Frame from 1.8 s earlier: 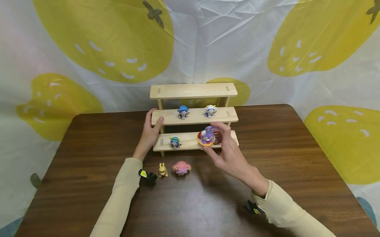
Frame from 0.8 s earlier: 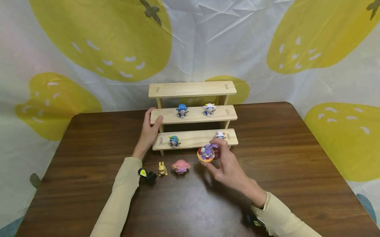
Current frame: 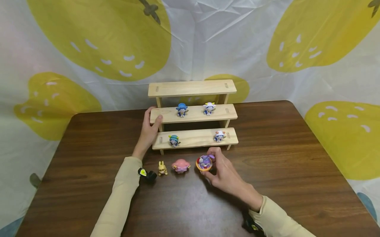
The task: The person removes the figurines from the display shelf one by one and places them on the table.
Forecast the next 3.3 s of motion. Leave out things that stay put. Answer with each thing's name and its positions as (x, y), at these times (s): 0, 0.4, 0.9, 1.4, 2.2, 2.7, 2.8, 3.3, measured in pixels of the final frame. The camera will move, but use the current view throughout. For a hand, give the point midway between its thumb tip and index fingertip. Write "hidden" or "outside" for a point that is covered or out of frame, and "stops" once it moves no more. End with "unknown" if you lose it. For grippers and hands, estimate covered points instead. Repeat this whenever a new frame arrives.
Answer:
right hand: (207, 160) (207, 162) (207, 161) (208, 157) (208, 147) (208, 139) (209, 137) (211, 128)

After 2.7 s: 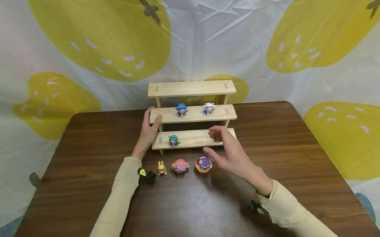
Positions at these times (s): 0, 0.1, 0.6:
right hand: (208, 139) (208, 137) (210, 128)

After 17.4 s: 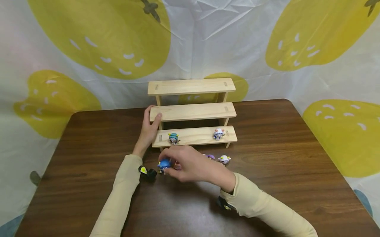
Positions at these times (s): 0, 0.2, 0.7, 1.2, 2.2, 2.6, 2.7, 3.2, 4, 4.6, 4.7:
blue-hat figurine: (164, 165) (164, 169) (162, 179) (162, 185) (162, 188) stops
right hand: (166, 164) (165, 168) (163, 176) (164, 182) (164, 186) (165, 185) (165, 184) (169, 180) (186, 162) (206, 143) (207, 142)

